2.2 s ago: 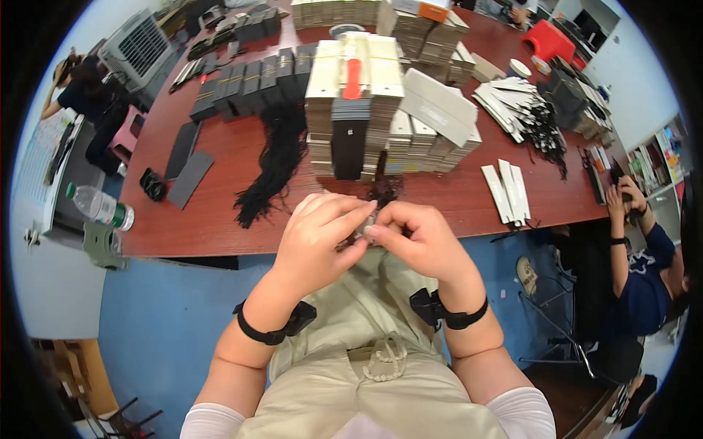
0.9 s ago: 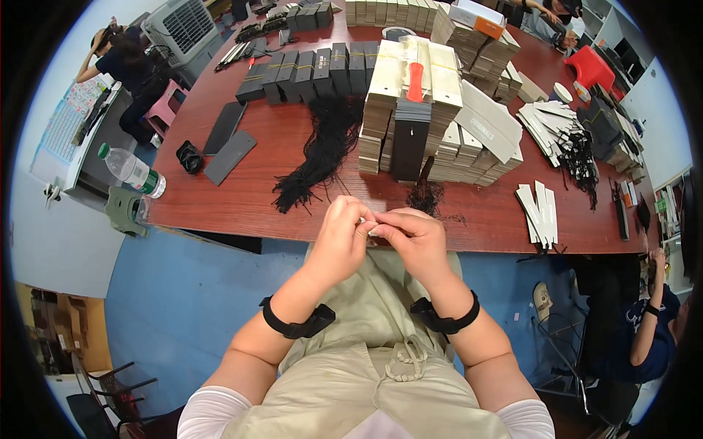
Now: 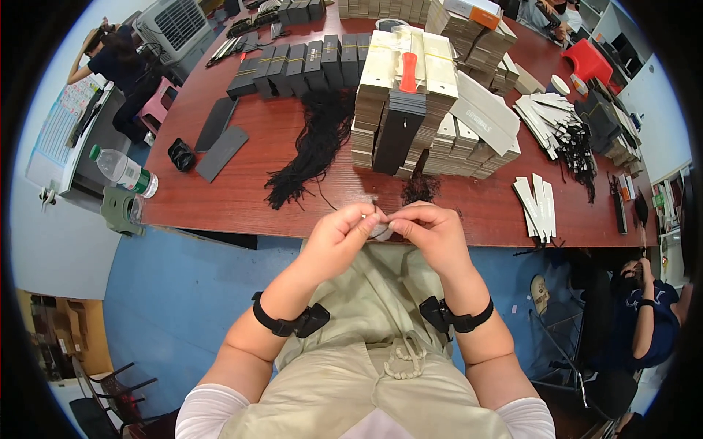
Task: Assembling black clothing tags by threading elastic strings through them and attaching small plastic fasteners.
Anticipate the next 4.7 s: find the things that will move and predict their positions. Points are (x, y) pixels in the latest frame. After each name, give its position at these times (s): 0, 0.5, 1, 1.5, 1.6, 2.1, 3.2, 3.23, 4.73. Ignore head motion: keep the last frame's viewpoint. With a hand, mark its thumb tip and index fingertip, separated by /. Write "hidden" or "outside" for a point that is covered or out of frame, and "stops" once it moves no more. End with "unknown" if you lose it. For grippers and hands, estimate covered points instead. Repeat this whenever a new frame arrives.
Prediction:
black elastic string: (382, 227) (391, 233) (387, 222) (391, 220) (393, 221) (390, 220) (397, 215) (398, 215) (396, 243)
small black fastener pin: hidden hidden hidden hidden (436, 219) (441, 212) (422, 227) (415, 229) (411, 248)
left hand: (375, 220)/(383, 222) (384, 242)/(385, 237) (379, 226)/(382, 222) (387, 224)/(386, 226) (387, 225)/(386, 228) (386, 223)/(385, 226) (391, 220)/(392, 221) (391, 220)/(393, 221) (387, 243)/(384, 244)
right hand: (394, 225)/(391, 219) (397, 230)/(393, 224) (393, 220)/(393, 215) (451, 219)/(454, 217) (445, 221)/(451, 219) (449, 219)/(452, 217) (431, 217)/(436, 215) (427, 216)/(432, 213) (422, 238)/(423, 233)

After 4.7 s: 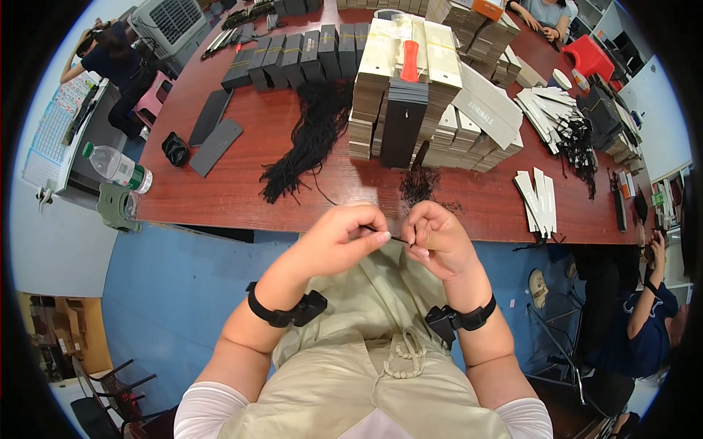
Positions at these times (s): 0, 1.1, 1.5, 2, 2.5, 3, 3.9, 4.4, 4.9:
black elastic string: (395, 238) (405, 222) (411, 217) (404, 222) (407, 223) (406, 221) (397, 229) (399, 234) (394, 230)
left hand: (386, 238)/(383, 238) (394, 228)/(392, 226) (389, 232)/(393, 226) (386, 233)/(386, 226) (387, 221)/(392, 222) (384, 229)/(390, 224) (380, 225)/(384, 229) (391, 229)/(383, 248) (381, 229)/(380, 238)
right hand: (422, 233)/(423, 228) (406, 225)/(411, 221) (410, 222)/(417, 221) (408, 223)/(417, 220) (404, 229)/(415, 229) (409, 221)/(416, 220) (402, 234)/(401, 231) (399, 240)/(394, 234) (402, 232)/(401, 230)

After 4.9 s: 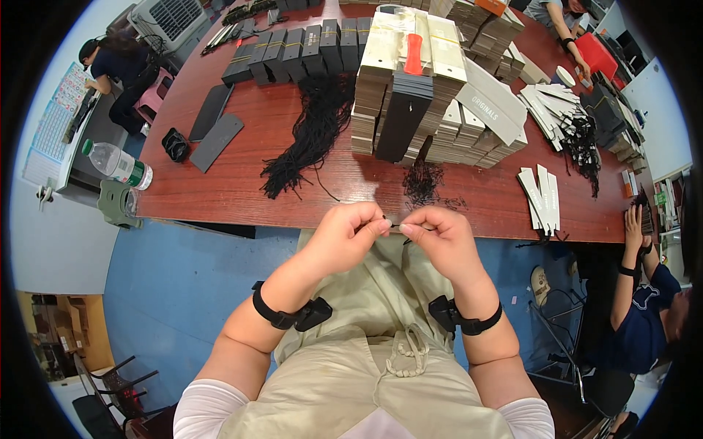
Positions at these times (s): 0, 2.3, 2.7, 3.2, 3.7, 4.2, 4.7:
black elastic string: (397, 226) (407, 129) (409, 121) (410, 134) (402, 113) (394, 128) (401, 153)
left hand: (383, 224)/(382, 234) (381, 128)/(394, 131) (389, 132)/(399, 127) (391, 139)/(396, 134) (384, 117)/(387, 124) (368, 145)/(367, 150) (373, 163)/(374, 172)
right hand: (405, 228)/(403, 226) (410, 182)/(443, 168) (409, 180)/(442, 169) (405, 178)/(438, 163) (405, 170)/(420, 167) (409, 138)/(439, 125) (426, 165)/(439, 163)

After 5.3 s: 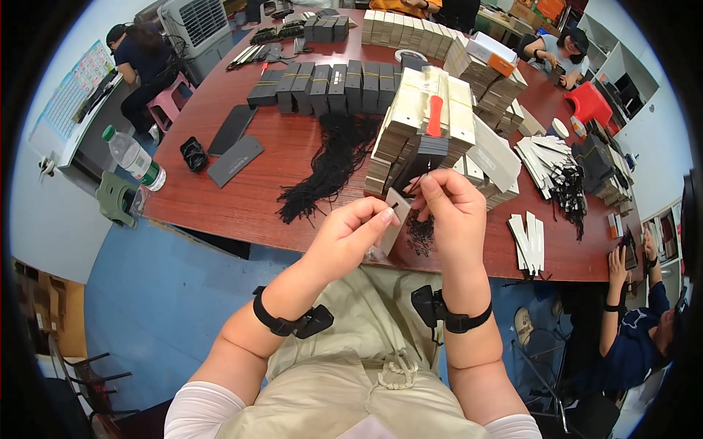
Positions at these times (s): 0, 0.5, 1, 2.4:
black elastic string: (406, 193) (420, 212) (399, 238) (392, 238)
gray-beige cardboard tag: (392, 221) (388, 218) hidden (376, 241)
left hand: (388, 218)/(392, 225) (375, 222)/(378, 214) (387, 228)/(400, 219) (381, 260)/(385, 225)
right hand: (423, 178)/(416, 185) (470, 202)/(459, 168) (399, 233)/(393, 207) (410, 234)/(408, 233)

